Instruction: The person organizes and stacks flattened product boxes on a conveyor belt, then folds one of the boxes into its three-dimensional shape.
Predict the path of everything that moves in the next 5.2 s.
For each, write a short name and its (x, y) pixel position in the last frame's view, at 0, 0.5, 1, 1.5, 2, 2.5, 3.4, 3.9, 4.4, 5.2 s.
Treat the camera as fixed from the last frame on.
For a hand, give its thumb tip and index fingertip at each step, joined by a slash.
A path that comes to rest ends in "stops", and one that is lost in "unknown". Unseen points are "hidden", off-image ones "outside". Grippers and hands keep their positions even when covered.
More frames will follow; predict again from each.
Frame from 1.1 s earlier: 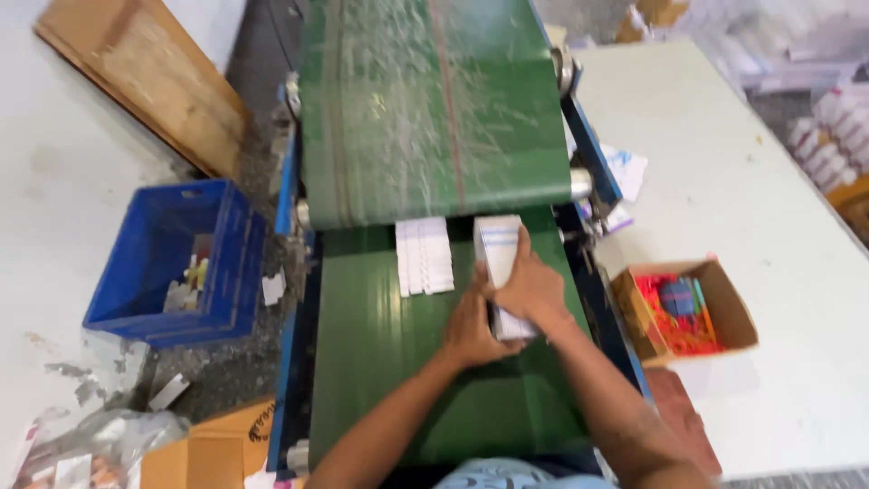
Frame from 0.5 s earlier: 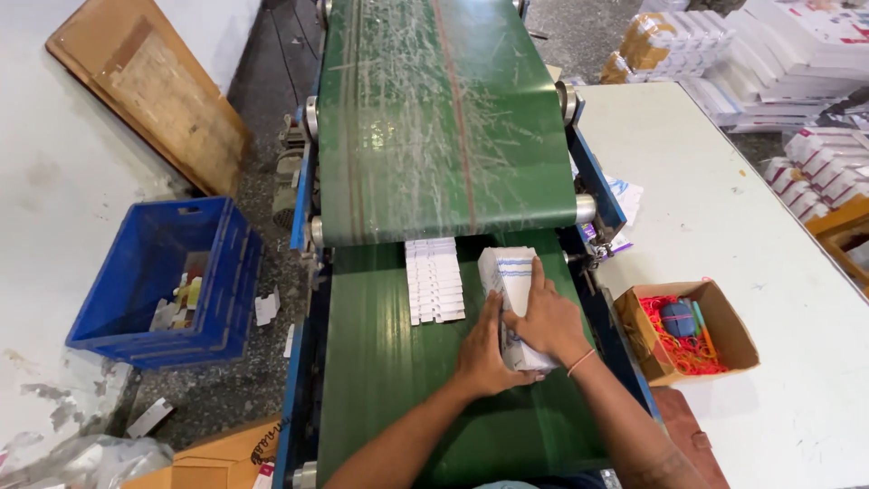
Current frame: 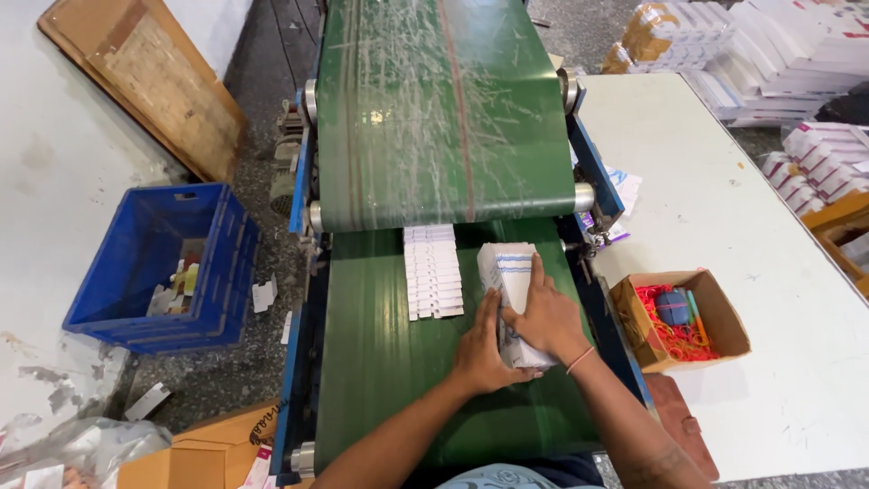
thick stack of flattened white and blue boxes: (513, 303) (516, 305) (518, 320) (520, 334) (525, 346) (494, 287) (501, 297) (513, 294) (523, 288) (524, 270)
small batch of flattened white boxes: (433, 272) (433, 272) (433, 272) (433, 272) (433, 272) (433, 272) (394, 298) (524, 286) hidden hidden
left hand: (537, 375)/(490, 292) (537, 377)/(491, 297) (542, 394)/(495, 313) (544, 414)/(494, 329) (545, 432)/(498, 339) (404, 384)/(396, 383) (364, 337)/(346, 326) (522, 399)/(507, 328) (523, 355)/(508, 271) (527, 326)/(494, 260)
right hand: (506, 313)/(544, 253) (507, 315)/(547, 256) (509, 332)/(550, 270) (509, 347)/(551, 283) (510, 360)/(550, 295) (484, 292)/(519, 235) (491, 303)/(527, 247) (509, 338)/(525, 284) (534, 353)/(536, 279) (510, 286)/(558, 229)

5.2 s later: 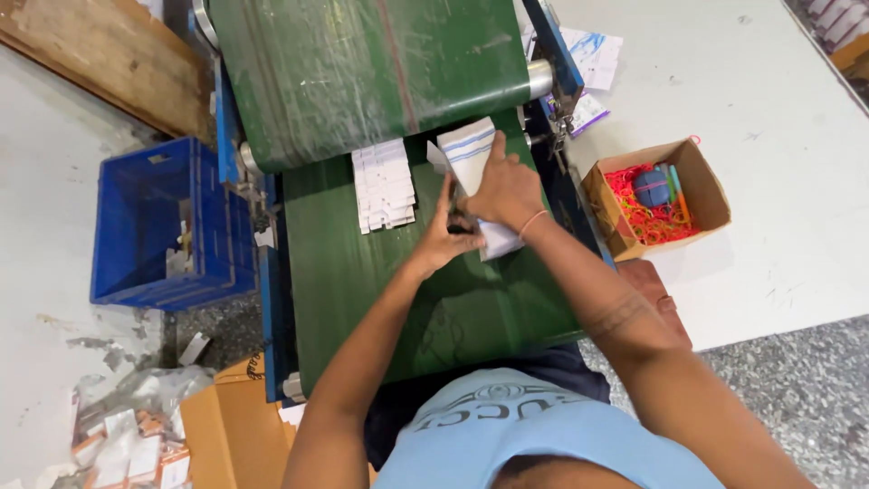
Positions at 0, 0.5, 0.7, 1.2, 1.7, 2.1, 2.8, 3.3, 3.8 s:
thick stack of flattened white and blue boxes: (475, 183) (537, 300) (604, 304) (696, 338) (677, 319) (673, 323) (569, 307) (499, 327) (478, 321)
left hand: (485, 244)/(445, 175) (534, 302)/(524, 274) (584, 272)/(585, 251) (618, 218)/(620, 219) (632, 231)/(638, 231) (634, 229)/(634, 231) (530, 306)/(532, 299) (462, 318)/(469, 309) (309, 316)/(346, 240)
right hand: (459, 205)/(508, 128) (548, 320)/(533, 291) (612, 332)/(595, 297) (708, 369)/(688, 328) (691, 351)/(668, 311) (688, 354)/(663, 318) (601, 334)/(564, 298) (540, 345)/(484, 312) (512, 364)/(472, 297)

